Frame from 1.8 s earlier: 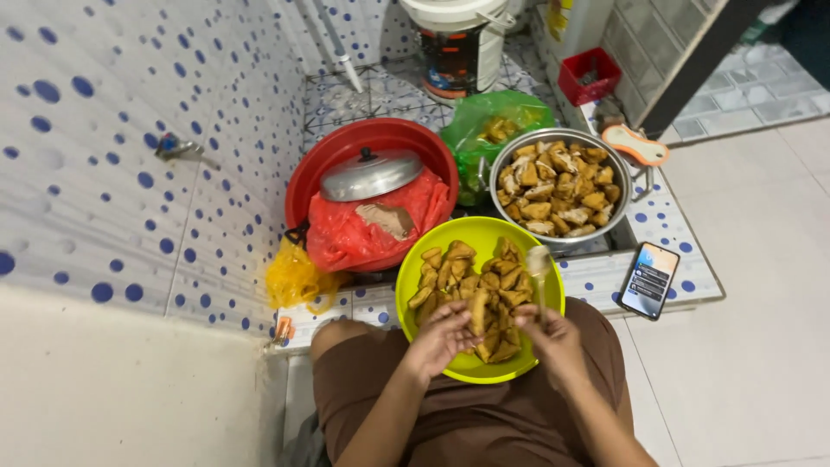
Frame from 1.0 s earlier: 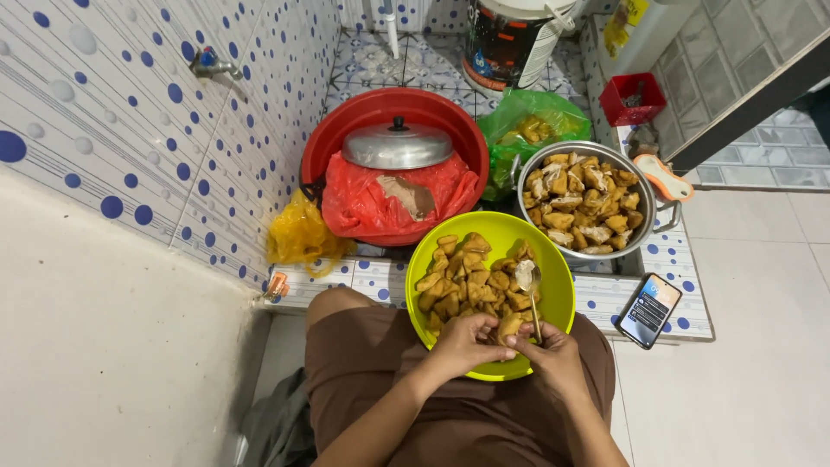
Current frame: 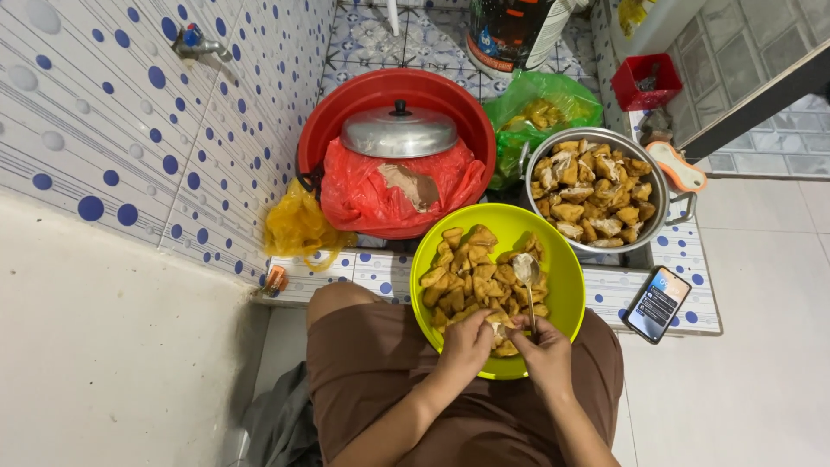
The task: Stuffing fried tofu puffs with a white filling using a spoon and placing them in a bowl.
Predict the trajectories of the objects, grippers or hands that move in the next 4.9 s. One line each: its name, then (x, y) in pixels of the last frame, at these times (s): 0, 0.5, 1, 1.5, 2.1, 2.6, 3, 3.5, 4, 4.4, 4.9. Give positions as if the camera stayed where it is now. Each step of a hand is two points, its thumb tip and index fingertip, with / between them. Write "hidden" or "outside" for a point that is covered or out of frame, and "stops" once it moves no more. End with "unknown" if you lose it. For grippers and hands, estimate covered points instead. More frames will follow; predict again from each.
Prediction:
metal spoon: (530, 293) (495, 273) (471, 249) (443, 216) (418, 187) (427, 196) (434, 204) (465, 210) (461, 293) (468, 298) (474, 311)
fried tofu puff: (499, 330) (477, 316) (458, 298) (434, 277) (423, 263) (422, 262) (420, 263) (415, 269) (434, 283) (442, 285) (450, 296)
left hand: (487, 328)/(496, 314) (470, 311)/(475, 306) (452, 298)/(449, 294) (432, 281)/(427, 273) (421, 274)/(419, 268) (420, 275)/(417, 265) (419, 275)/(416, 268) (415, 271)/(414, 267) (424, 285)/(429, 275) (430, 290)/(434, 282) (431, 297)/(434, 297)
right hand: (513, 334)/(513, 323) (491, 320)/(491, 307) (467, 293)/(469, 283) (462, 230)/(456, 220) (428, 186)/(425, 177) (437, 193)/(439, 192) (443, 173)/(424, 178) (492, 215)/(485, 212) (486, 318)/(477, 305) (493, 340)/(481, 312) (502, 358)/(487, 324)

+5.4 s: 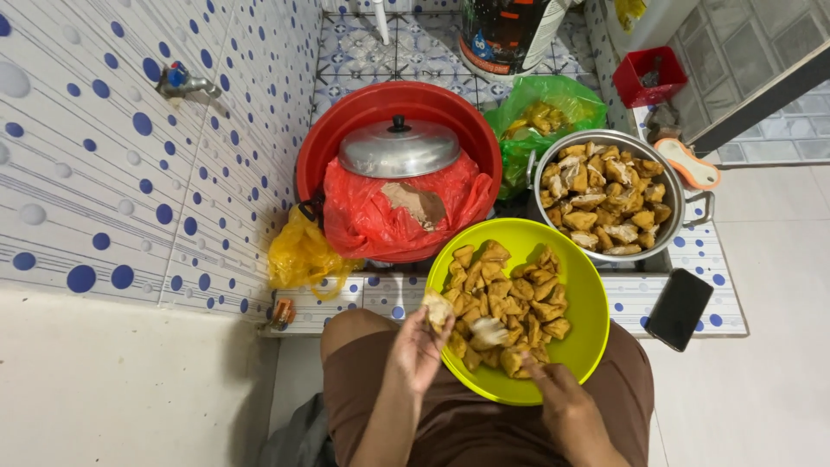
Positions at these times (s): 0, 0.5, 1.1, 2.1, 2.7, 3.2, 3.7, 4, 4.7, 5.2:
metal spoon: (506, 344) (496, 339) (507, 295) hidden hidden (452, 216) (477, 249) (477, 313) (495, 341) (530, 327)
fried tofu puff: (438, 310) (460, 311) (445, 311) (438, 301) (430, 295) (432, 296) (420, 298) (441, 308) (466, 323) (469, 312)
left hand: (425, 312)/(435, 309) (450, 318)/(448, 312) (435, 313)/(432, 312) (435, 308)/(430, 307) (428, 307)/(421, 304) (429, 306)/(424, 303) (418, 305)/(416, 304) (430, 311)/(429, 312) (448, 324)/(457, 318) (450, 315)/(447, 310)
right hand: (547, 389)/(528, 356) (537, 376)/(516, 351) (546, 335)/(532, 308) (430, 198)/(427, 195) (439, 214)/(444, 211) (468, 207)/(472, 205) (509, 259)/(500, 258) (506, 338)/(496, 318) (532, 378)/(517, 353) (561, 366)/(549, 347)

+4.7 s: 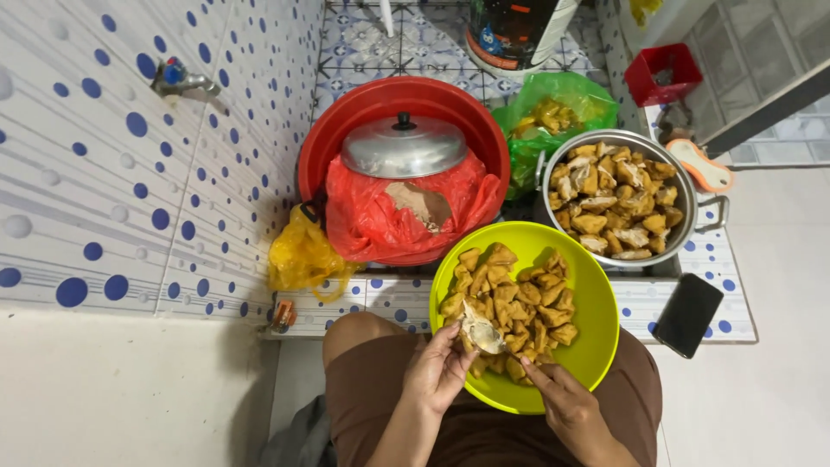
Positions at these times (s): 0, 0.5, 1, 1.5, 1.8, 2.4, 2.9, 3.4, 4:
metal spoon: (502, 348) (539, 335) (514, 344) (523, 350) (525, 353) (572, 333) (595, 341) (588, 355) (612, 345)
fried tofu puff: (472, 328) (476, 318) (490, 329) (488, 333) (497, 343) (486, 330) (535, 243) (612, 138) (641, 121)
left hand: (453, 327)/(463, 322) (455, 319)/(453, 314) (474, 331)/(470, 327) (465, 327)/(462, 321) (473, 341)/(474, 335) (464, 327)/(470, 323) (523, 233)/(523, 231) (606, 142)/(587, 125) (564, 140)/(569, 125)
right hand: (539, 387)/(525, 362) (570, 376)/(558, 356) (548, 375)/(534, 361) (565, 388)/(547, 366) (564, 390)/(549, 366) (599, 377)/(590, 353) (599, 381)/(603, 361) (596, 387)/(598, 370) (613, 383)/(616, 366)

